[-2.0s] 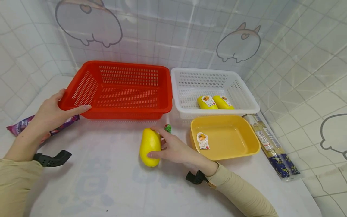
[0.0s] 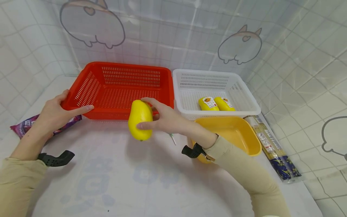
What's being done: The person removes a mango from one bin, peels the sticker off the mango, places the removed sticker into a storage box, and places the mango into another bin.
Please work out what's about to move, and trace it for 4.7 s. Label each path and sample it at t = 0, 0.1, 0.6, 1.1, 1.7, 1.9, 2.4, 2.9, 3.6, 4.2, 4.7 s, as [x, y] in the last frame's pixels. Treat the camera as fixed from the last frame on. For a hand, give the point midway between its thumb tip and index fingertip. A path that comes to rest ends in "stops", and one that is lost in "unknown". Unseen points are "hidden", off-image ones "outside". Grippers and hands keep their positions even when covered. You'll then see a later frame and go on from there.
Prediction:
yellow mango: [140, 121] [138, 117] [132, 107] [127, 100] [123, 89] [122, 88] [120, 85] [116, 80] [117, 85] [117, 96] [117, 97]
right hand: [133, 113] [131, 110] [125, 98] [119, 91] [114, 81] [114, 81] [110, 78] [106, 72] [108, 78] [106, 90] [107, 92]

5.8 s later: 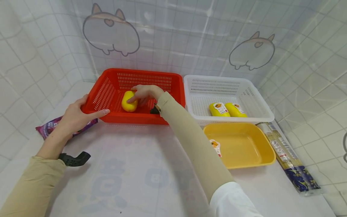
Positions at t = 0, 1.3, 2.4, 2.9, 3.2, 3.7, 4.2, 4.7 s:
right hand: [122, 96] [129, 89] [136, 91] [149, 87] [161, 84] [184, 89] [202, 95] [209, 95]

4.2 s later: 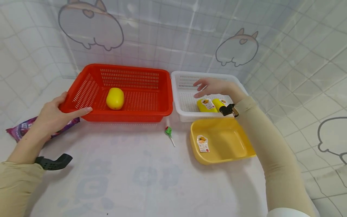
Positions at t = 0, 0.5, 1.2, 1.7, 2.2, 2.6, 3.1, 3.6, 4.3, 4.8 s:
yellow mango: [207, 106] [207, 106] [207, 106] [207, 106] [206, 106] [205, 106] [205, 106] [204, 103] [207, 96] [207, 92]
white mango label sticker: [208, 104] [208, 104] [208, 104] [207, 103] [206, 103] [205, 103] [205, 102] [204, 98] [208, 91] [210, 88]
right hand: [190, 91] [197, 92] [200, 101] [198, 105] [198, 107] [198, 106] [197, 106] [196, 101] [198, 92] [202, 86]

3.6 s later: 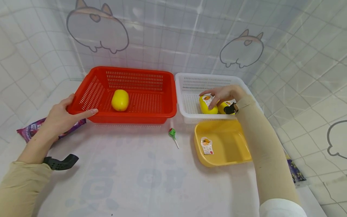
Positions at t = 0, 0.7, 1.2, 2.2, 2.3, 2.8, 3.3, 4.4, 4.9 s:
yellow mango: [208, 104] [210, 97] [211, 94] [212, 99] [212, 99] [209, 102] [204, 106] [191, 115] [179, 123]
white mango label sticker: [208, 100] [212, 93] [214, 89] [217, 94] [216, 94] [213, 99] [209, 103] [196, 111] [184, 120]
right hand: [200, 103] [202, 94] [205, 88] [209, 93] [209, 93] [207, 97] [203, 101] [188, 109] [176, 118]

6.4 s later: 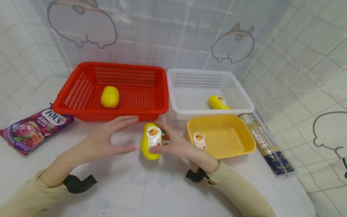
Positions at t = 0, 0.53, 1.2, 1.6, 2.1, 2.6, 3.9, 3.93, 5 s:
yellow mango: [151, 142] [149, 146] [149, 148] [150, 150] [150, 150] [150, 150] hidden hidden [150, 149]
white mango label sticker: [154, 137] [152, 141] [153, 144] stops
left hand: [132, 134] [143, 144] [142, 147] [144, 149] unknown
right hand: [145, 136] [142, 139] [144, 138] [150, 138] stops

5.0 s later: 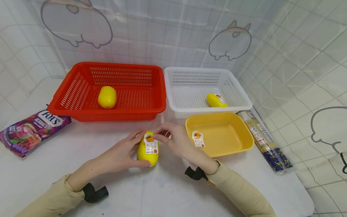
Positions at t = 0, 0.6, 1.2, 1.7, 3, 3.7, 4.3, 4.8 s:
white mango label sticker: [151, 144] [151, 145] [150, 145] [150, 145] [160, 139] [169, 135] [176, 129] [178, 125]
right hand: [148, 138] [148, 140] [147, 141] [146, 142] [158, 132] [167, 127] [174, 120] [178, 117]

